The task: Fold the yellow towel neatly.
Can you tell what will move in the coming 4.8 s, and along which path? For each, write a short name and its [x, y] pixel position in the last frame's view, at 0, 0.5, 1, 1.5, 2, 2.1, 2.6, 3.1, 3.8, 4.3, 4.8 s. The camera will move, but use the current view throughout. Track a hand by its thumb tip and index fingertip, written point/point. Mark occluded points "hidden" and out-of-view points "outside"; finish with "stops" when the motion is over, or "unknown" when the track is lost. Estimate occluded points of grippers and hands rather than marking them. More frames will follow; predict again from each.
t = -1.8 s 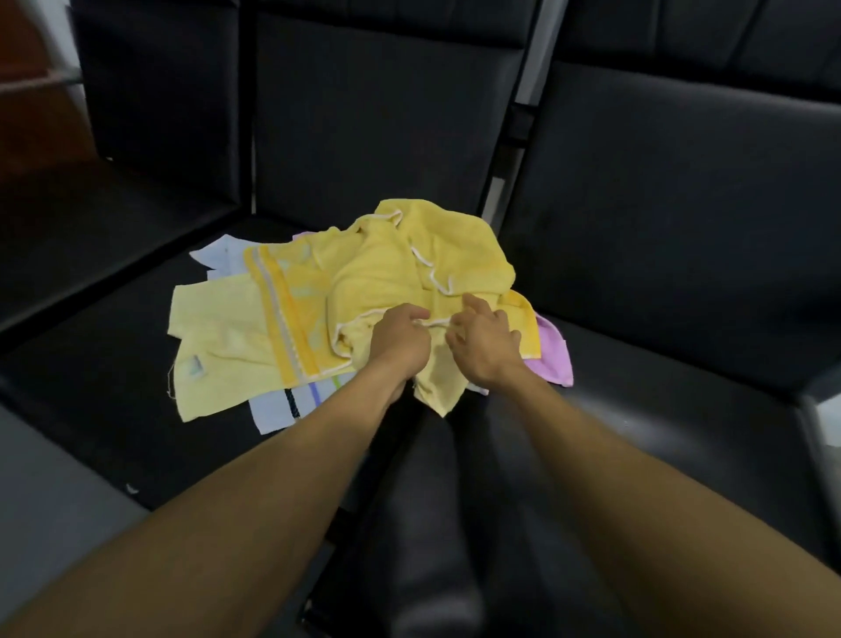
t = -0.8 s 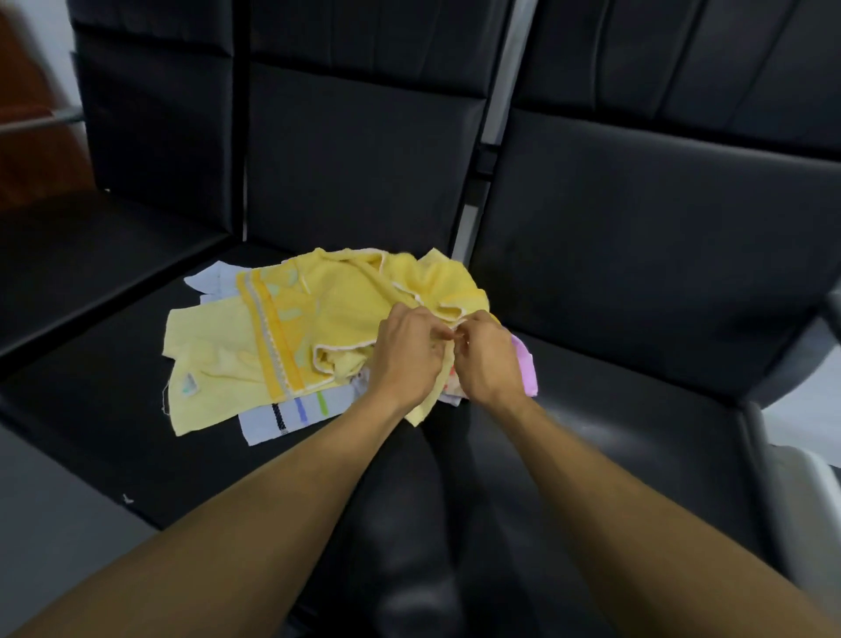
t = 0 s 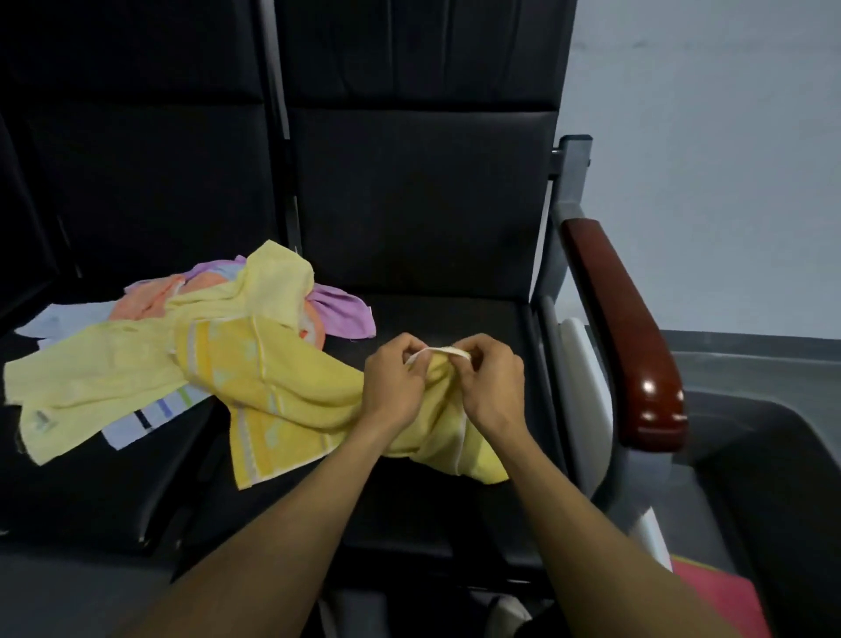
yellow towel with white trim and patterned stripes: [335, 399] [374, 401] [360, 378] [378, 381] [374, 383] [373, 379] [330, 371] [380, 383] [381, 381] [385, 371] [390, 373]
left hand: [425, 349]/[428, 356] [376, 360]/[381, 368] [341, 348]/[348, 358] [376, 329]/[383, 316] [358, 328]/[362, 355] [357, 327]/[360, 353] [416, 363]/[411, 349] [369, 365]/[380, 352] [364, 359]/[378, 349] [404, 369]/[405, 367] [396, 355]/[399, 356]
right hand: [460, 354]/[453, 348] [474, 384]/[459, 373] [472, 362]/[464, 361] [445, 338]/[441, 354] [443, 342]/[445, 352] [446, 340]/[454, 354] [419, 373]/[421, 374] [449, 357]/[457, 357] [467, 346]/[464, 363] [431, 365]/[429, 375] [413, 370]/[424, 339]

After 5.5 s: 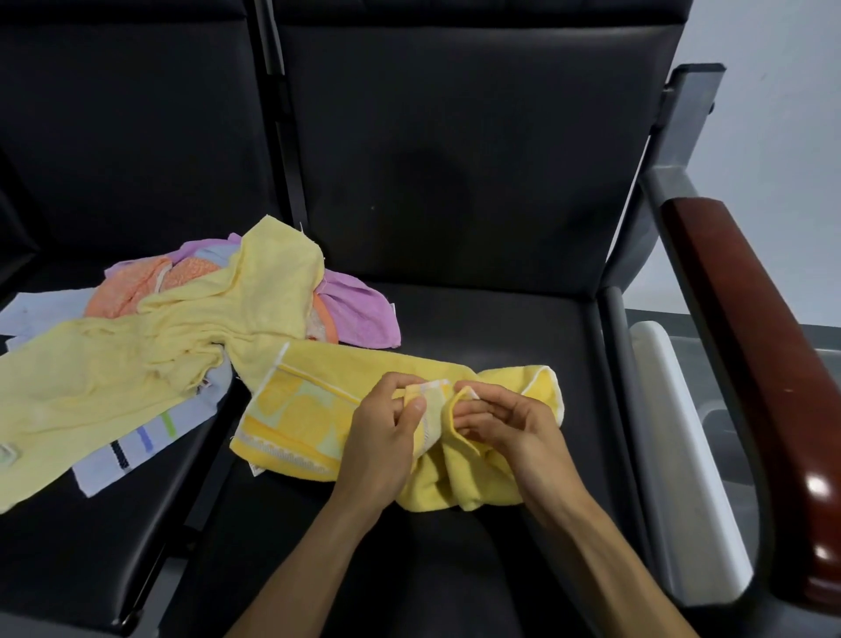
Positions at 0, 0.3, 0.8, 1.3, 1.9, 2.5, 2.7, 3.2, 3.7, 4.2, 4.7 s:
yellow towel with white trim and patterned stripes: [423, 431] [425, 435] [434, 436] [406, 432] [405, 441] [406, 442] [404, 443] [404, 458] [391, 456] [369, 413] [353, 363]
left hand: [418, 393]/[431, 386] [439, 401]/[434, 409] [470, 417]/[459, 422] [385, 386]/[394, 395] [351, 374]/[360, 388] [307, 368]/[312, 387] [306, 371]/[315, 386] [280, 370]/[291, 382] [260, 367]/[270, 382] [189, 298]/[205, 306] outside
right hand: [477, 424]/[456, 395] [454, 418]/[462, 419] [454, 409]/[460, 426] [482, 431]/[485, 432] [495, 399]/[530, 430] [512, 426]/[534, 436] [529, 410]/[558, 427] [548, 428]/[549, 433] [551, 430]/[558, 431] [596, 350]/[588, 352] unknown

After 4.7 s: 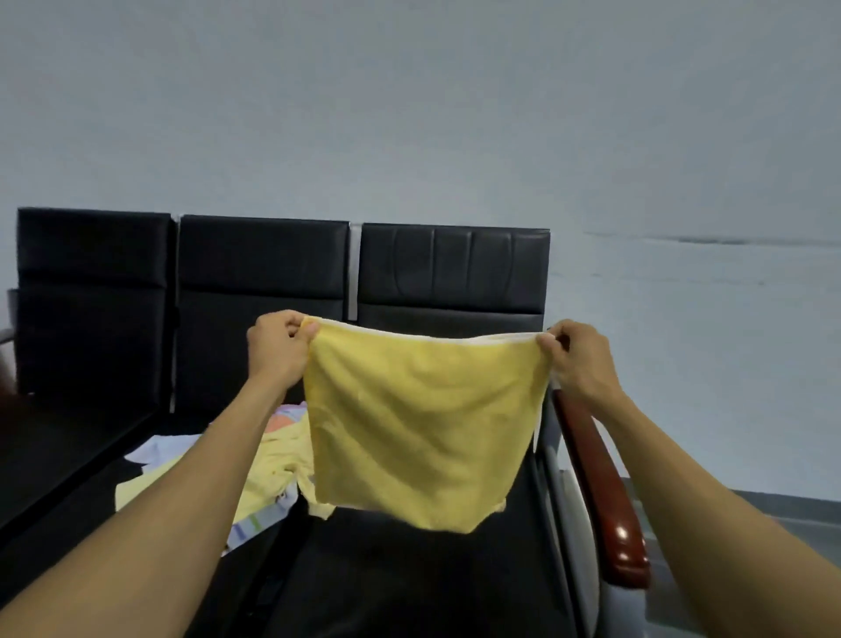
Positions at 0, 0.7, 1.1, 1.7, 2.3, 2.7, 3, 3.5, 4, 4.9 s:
yellow towel with white trim and patterned stripes: [420, 421] [421, 420] [429, 423] [429, 454] [438, 544] [439, 538] [441, 538] [437, 544] [438, 550] [437, 558]
left hand: [309, 319]/[311, 324] [309, 326]/[311, 334] [301, 319]/[303, 328] [294, 350]/[296, 359] [349, 435]/[347, 439] [373, 466]/[372, 475] [397, 480]/[399, 483] [419, 479]/[416, 481] [439, 490]/[436, 492] [440, 506]/[438, 499]
right hand: [549, 328]/[548, 338] [558, 343]/[561, 359] [562, 335]/[565, 351] [583, 354]/[578, 366] [540, 441]/[538, 451] [514, 467]/[512, 477] [500, 476]/[498, 487] [472, 486]/[470, 487] [449, 486]/[448, 488] [466, 502]/[461, 498]

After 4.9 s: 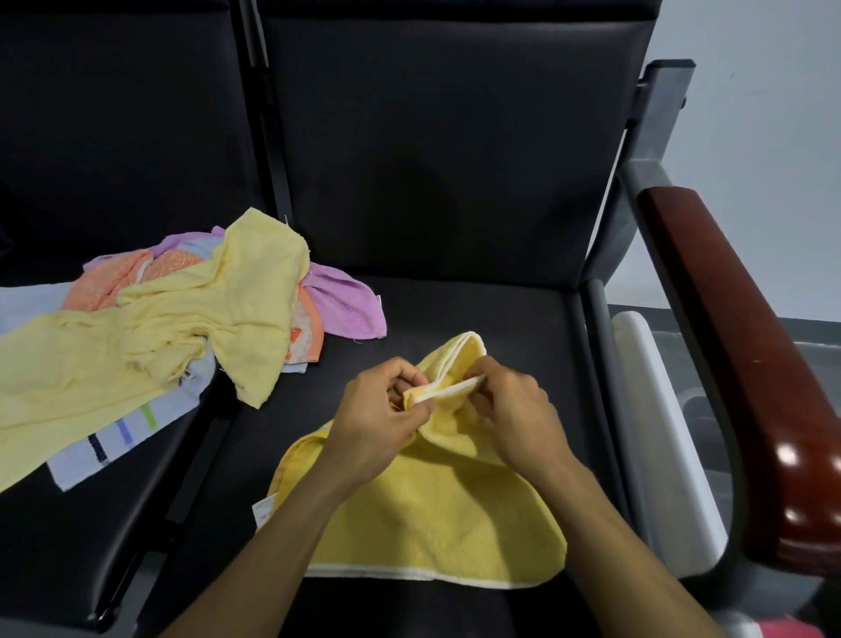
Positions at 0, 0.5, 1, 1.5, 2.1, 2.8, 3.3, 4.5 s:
yellow towel with white trim and patterned stripes: [427, 480] [419, 474] [417, 474] [416, 475] [438, 421] [416, 574] outside [418, 546]
left hand: [432, 401]/[428, 394] [377, 375]/[381, 369] [348, 353]/[348, 349] [352, 344]/[354, 340] [291, 168]/[305, 188] unknown
right hand: [478, 387]/[468, 380] [477, 386]/[472, 375] [455, 380]/[462, 379] [471, 359]/[478, 343] [610, 143]/[625, 183] unknown

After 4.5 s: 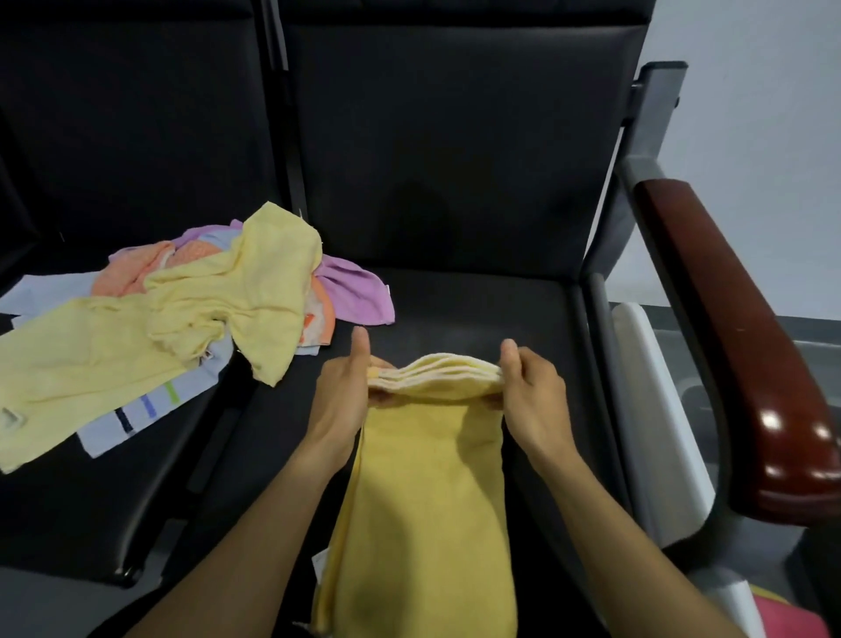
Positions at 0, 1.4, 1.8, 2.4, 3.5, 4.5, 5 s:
yellow towel with white trim and patterned stripes: [424, 506] [438, 487] [448, 478] [443, 457] [440, 463] [453, 405] [473, 305]
left hand: [362, 329]/[398, 373] [389, 409]/[378, 386] [397, 439]/[407, 393] [399, 428]/[406, 392] [423, 426]/[404, 384] [443, 418]/[434, 372] [466, 309]/[458, 277]
right hand: [507, 341]/[506, 385] [483, 406]/[475, 400] [488, 432]/[472, 395] [488, 439]/[469, 392] [453, 425]/[469, 386] [455, 409]/[473, 371] [477, 306]/[492, 275]

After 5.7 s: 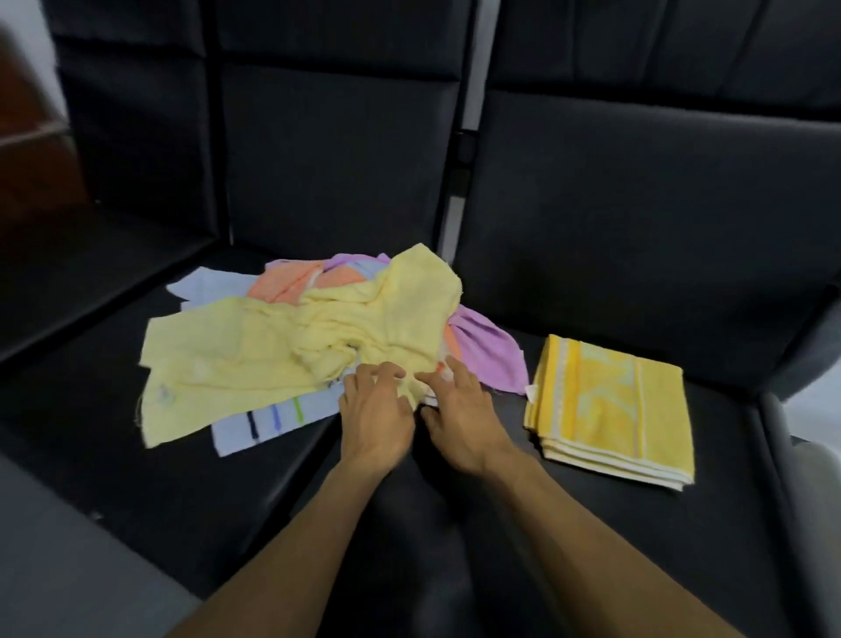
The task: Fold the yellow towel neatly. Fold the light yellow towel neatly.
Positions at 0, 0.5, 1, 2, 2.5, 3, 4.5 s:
light yellow towel: [309, 339] [308, 340] [327, 379] [346, 393] [349, 394] [357, 395] [355, 422]
left hand: [396, 398]/[399, 372] [412, 380]/[412, 363] [587, 472]/[585, 442] [599, 471]/[595, 477] [556, 430]/[557, 447] [557, 423]/[553, 442] [591, 458]/[591, 470]
right hand: [425, 406]/[417, 372] [429, 378]/[420, 370] [591, 445]/[573, 438] [579, 500]/[581, 477] [629, 474]/[655, 510] [725, 444]/[723, 485] [605, 475]/[613, 495]

